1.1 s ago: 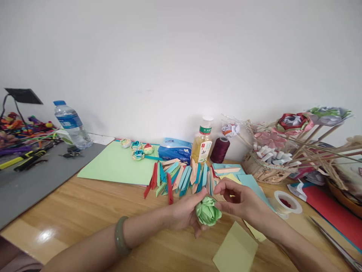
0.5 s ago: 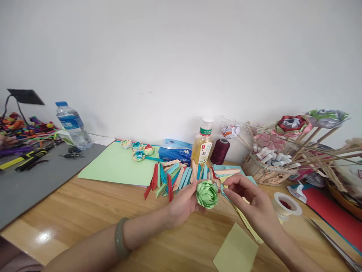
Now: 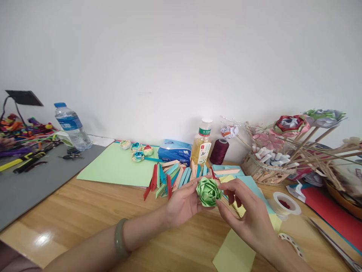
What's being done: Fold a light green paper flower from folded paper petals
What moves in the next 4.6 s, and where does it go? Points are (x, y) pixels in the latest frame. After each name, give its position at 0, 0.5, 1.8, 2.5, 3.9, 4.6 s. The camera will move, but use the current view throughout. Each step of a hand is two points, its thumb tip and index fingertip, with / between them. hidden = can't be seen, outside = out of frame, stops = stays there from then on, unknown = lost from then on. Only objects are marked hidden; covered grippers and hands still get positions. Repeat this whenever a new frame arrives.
left hand: (199, 181)/(210, 177) (199, 181)/(211, 181) (211, 206)/(217, 191) (209, 204)/(217, 191) (212, 209)/(208, 176) (210, 203)/(212, 180)
right hand: (220, 198)/(219, 191) (222, 197)/(216, 189) (220, 194)/(218, 198) (222, 193)/(224, 205) (216, 195)/(217, 205) (217, 192)/(216, 202)

